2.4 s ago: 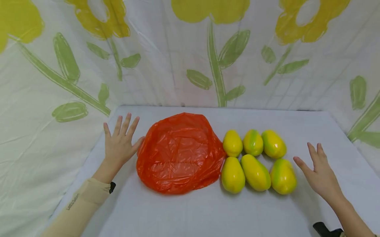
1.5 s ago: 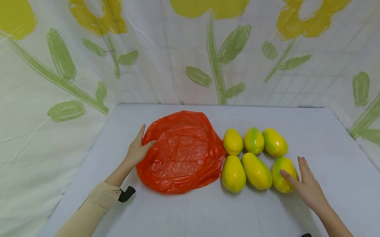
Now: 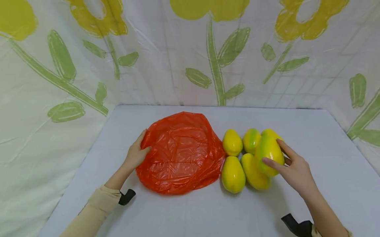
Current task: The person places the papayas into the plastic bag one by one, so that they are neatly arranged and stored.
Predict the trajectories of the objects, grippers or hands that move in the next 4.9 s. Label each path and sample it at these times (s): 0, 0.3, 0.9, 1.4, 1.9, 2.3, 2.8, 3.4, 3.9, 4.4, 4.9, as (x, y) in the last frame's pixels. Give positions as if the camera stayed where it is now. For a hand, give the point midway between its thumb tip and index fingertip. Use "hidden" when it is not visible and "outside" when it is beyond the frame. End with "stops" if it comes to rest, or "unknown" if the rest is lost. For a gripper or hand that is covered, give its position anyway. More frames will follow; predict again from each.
yellow-green papaya: (270, 155) (253, 151) (210, 144) (182, 140) (174, 136) (170, 137) stops
right hand: (270, 148) (253, 141) (207, 135) (179, 131) (171, 128) (168, 130) (163, 130) (164, 130) (163, 127) (166, 127) (190, 143)

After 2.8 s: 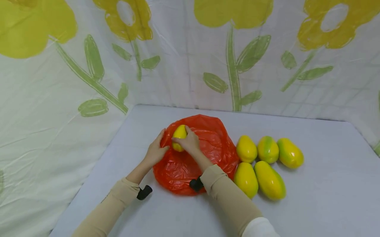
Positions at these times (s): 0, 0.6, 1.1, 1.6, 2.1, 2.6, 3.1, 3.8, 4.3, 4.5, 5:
right hand: (178, 131) (179, 131) (178, 128) (181, 128) (205, 145) (256, 157) (264, 168) (263, 170) (262, 170) (262, 170) (266, 170)

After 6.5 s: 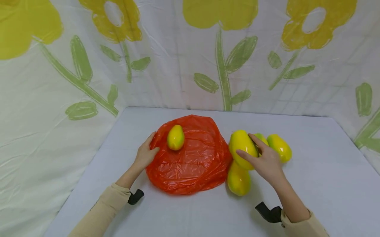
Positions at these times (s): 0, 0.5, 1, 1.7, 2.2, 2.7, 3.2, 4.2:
yellow-green papaya: (243, 150) (230, 145) (219, 135) (203, 127) (195, 133) (194, 137) stops
right hand: (241, 142) (228, 136) (216, 127) (200, 119) (192, 125) (190, 129) stops

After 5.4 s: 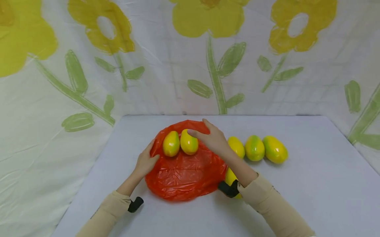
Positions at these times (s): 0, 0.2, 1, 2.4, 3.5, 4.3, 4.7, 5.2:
yellow-green papaya: (232, 178) (232, 178) (232, 178) (235, 179) (235, 180) (235, 180) (235, 178) (234, 170)
right hand: (195, 124) (199, 126) (224, 145) (231, 170) (230, 173) (231, 174) (230, 173) (231, 166)

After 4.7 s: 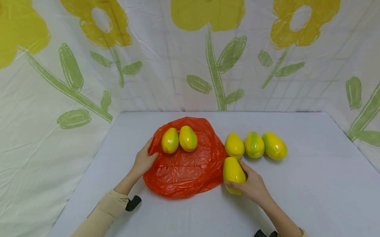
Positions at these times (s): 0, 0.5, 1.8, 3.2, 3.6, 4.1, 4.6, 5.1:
yellow-green papaya: (235, 176) (235, 168) (222, 140) (211, 136) (208, 133) (205, 131) (203, 137) (200, 139)
right hand: (230, 170) (230, 163) (219, 135) (209, 131) (207, 128) (204, 127) (201, 132) (198, 135)

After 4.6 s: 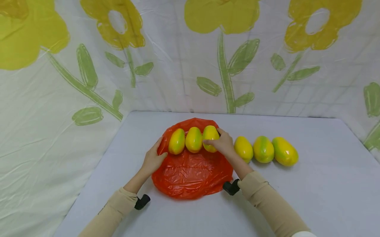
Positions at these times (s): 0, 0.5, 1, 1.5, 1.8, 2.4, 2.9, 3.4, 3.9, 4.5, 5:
right hand: (209, 134) (206, 137) (205, 139) (203, 140) (207, 137) (225, 138) (257, 137) (286, 138) (288, 143) stops

